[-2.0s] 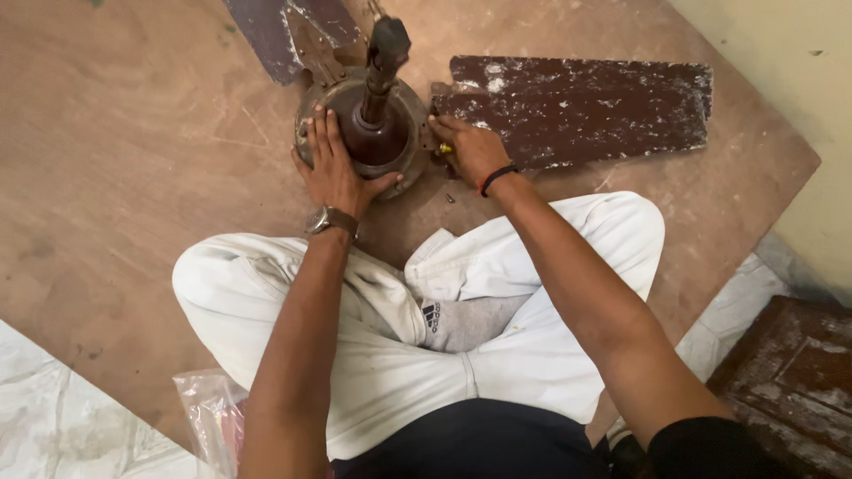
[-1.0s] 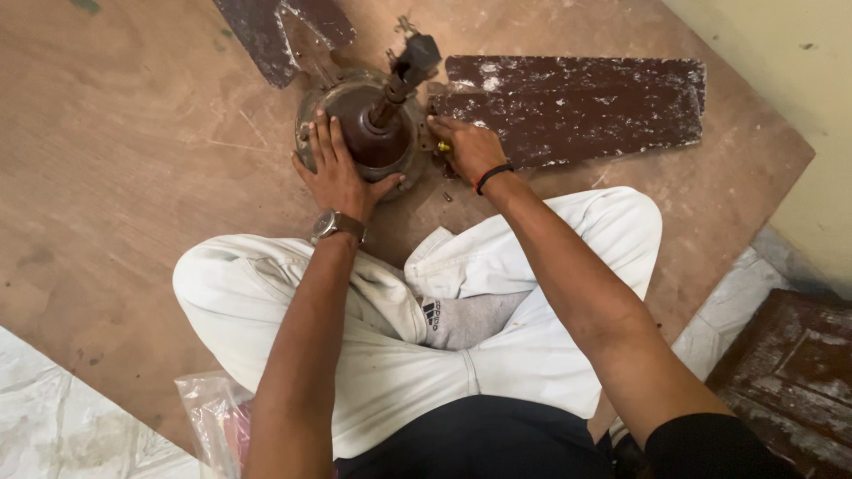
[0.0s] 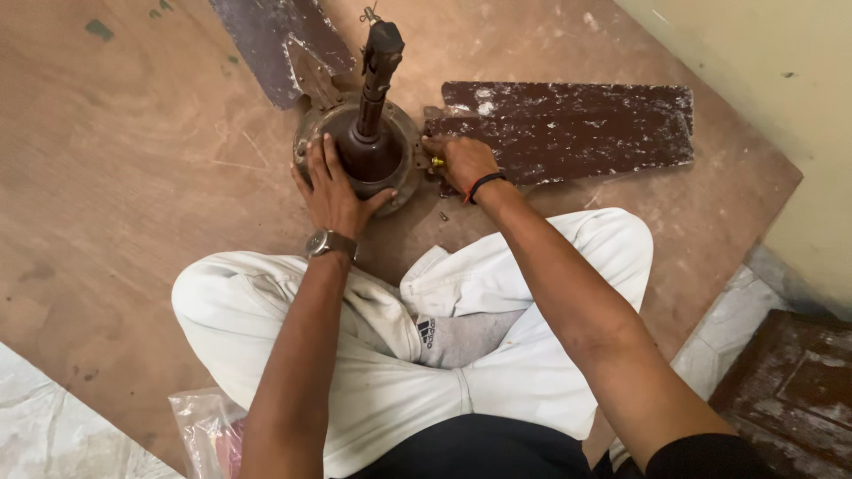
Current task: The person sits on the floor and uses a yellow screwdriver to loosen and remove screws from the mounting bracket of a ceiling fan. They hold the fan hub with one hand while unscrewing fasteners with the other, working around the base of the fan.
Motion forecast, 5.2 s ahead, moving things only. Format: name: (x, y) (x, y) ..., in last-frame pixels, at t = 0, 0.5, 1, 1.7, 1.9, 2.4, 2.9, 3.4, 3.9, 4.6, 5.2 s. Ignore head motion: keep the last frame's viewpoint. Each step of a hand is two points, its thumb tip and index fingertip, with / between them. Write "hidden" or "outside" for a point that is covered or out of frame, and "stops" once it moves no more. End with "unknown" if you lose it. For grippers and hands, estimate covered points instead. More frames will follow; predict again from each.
yellow screwdriver: (435, 162) (436, 162) (438, 165) (435, 162) (457, 176) (449, 220) (457, 152) (427, 164) (425, 169) stops
left hand: (393, 193)/(325, 135) (407, 205)/(404, 181) (405, 201)/(415, 181) (407, 198)/(414, 173) (407, 198)/(414, 175) (408, 199)/(415, 174) (410, 201)/(415, 174) (410, 201)/(416, 174) (410, 201)/(416, 176) (406, 206)/(416, 181) (404, 205)/(414, 180)
right hand: (434, 168)/(423, 140) (437, 166)/(425, 140) (438, 169)/(424, 140) (430, 167)/(422, 129) (441, 174)/(447, 166) (448, 225)/(447, 215) (436, 159)/(434, 149) (434, 165)/(421, 150) (431, 166)/(424, 160) (429, 170)/(425, 163) (435, 174)/(422, 159)

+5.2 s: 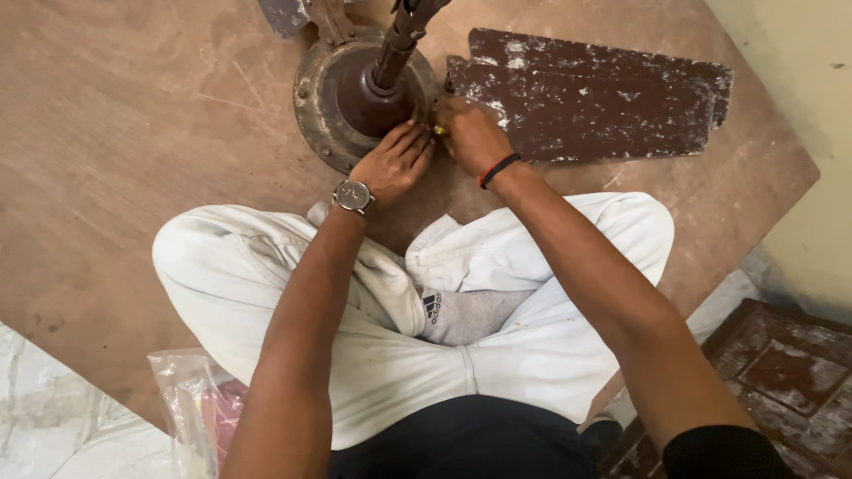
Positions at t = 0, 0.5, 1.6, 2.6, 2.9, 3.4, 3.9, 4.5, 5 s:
yellow screwdriver: (439, 130) (458, 115) (484, 123) (444, 128) (453, 123) (456, 122) (460, 124) (470, 187) (487, 142)
right hand: (452, 135)/(438, 117) (443, 120)/(445, 104) (465, 121)/(467, 109) (452, 126)/(444, 114) (453, 126)/(441, 108) (445, 122)/(446, 109) (445, 121)/(441, 104) (465, 181)/(463, 166) (489, 148)/(501, 113)

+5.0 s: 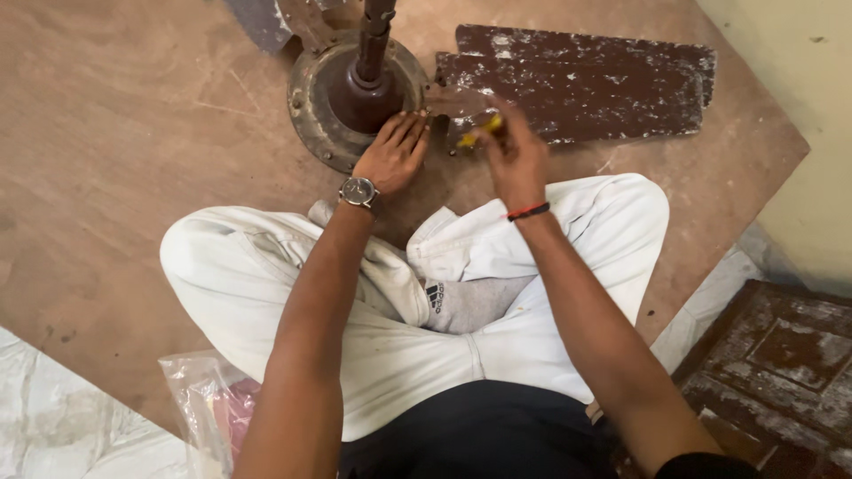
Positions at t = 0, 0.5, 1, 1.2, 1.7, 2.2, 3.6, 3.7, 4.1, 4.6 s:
yellow screwdriver: (479, 130) (462, 88) (451, 94) (439, 102) (443, 91) (436, 97) (438, 100) (438, 98) (434, 101) (437, 105)
right hand: (481, 136)/(491, 101) (458, 86)/(467, 71) (450, 92)/(454, 73) (444, 97)/(441, 54) (443, 99)/(441, 52) (435, 83)/(444, 62) (454, 103)/(440, 85) (447, 103)/(446, 83) (441, 98)/(441, 77) (444, 97)/(465, 83)

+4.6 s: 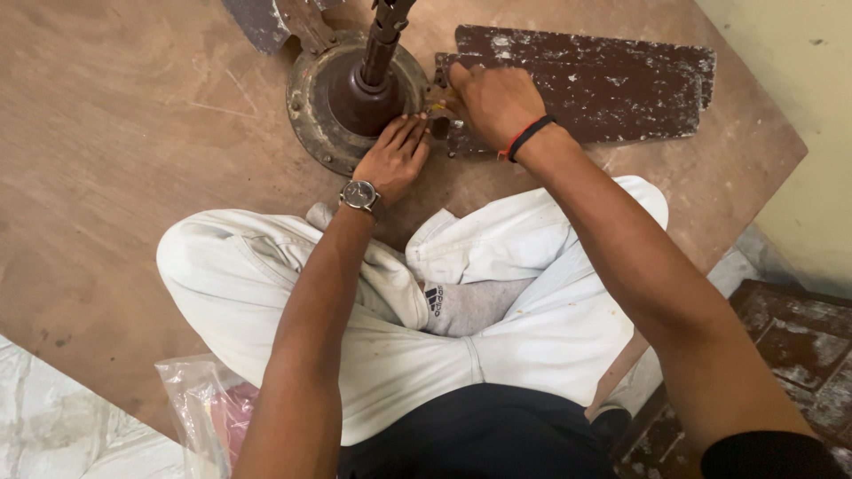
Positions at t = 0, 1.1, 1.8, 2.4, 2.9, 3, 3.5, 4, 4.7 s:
yellow screwdriver: (439, 108) (443, 98) (445, 95) (480, 220) (470, 222) (477, 212) (461, 89) hidden hidden
small dark screw: (451, 154) (451, 154) (451, 154) (451, 154) (453, 168) (451, 159) (431, 92) hidden hidden
right hand: (446, 100)/(468, 85) (444, 106)/(453, 75) (444, 106)/(458, 71) (471, 169)/(468, 164) (451, 168)/(451, 173) (454, 159)/(455, 161) (440, 91)/(440, 78) (442, 92)/(434, 81) (429, 92)/(435, 77)

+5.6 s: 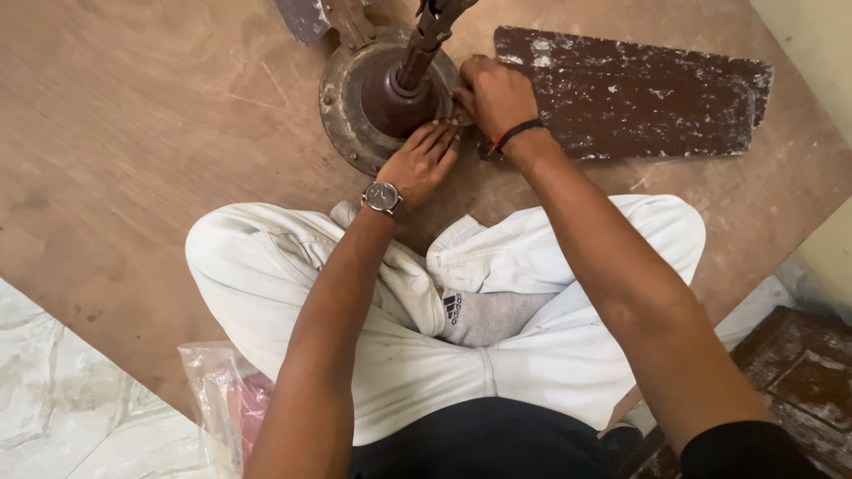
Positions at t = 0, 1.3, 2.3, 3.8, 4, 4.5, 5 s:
yellow screwdriver: hidden (500, 80) (476, 83) (467, 85) (473, 75) (473, 71) (466, 75)
brown paint-flecked fan blade: (612, 113) (612, 113) (612, 113) (603, 103) (598, 99) (599, 94) (600, 91)
right hand: (456, 90)/(470, 82) (505, 79)/(516, 59) (471, 78)/(498, 60) (463, 71)/(490, 48) (479, 83)/(485, 50) (477, 68)/(476, 21) (473, 57)/(469, 22)

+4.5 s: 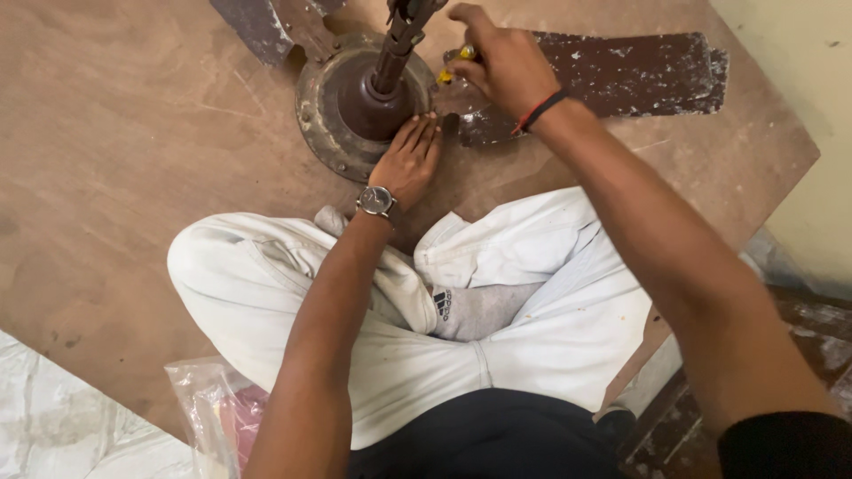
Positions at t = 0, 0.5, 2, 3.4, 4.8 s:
yellow screwdriver: (454, 67) (448, 70) (444, 71) (453, 75) (443, 83)
right hand: (458, 63)/(454, 17) (454, 52)/(448, 18) (453, 57)/(447, 33) (448, 64)/(476, 57) (449, 76)/(465, 62)

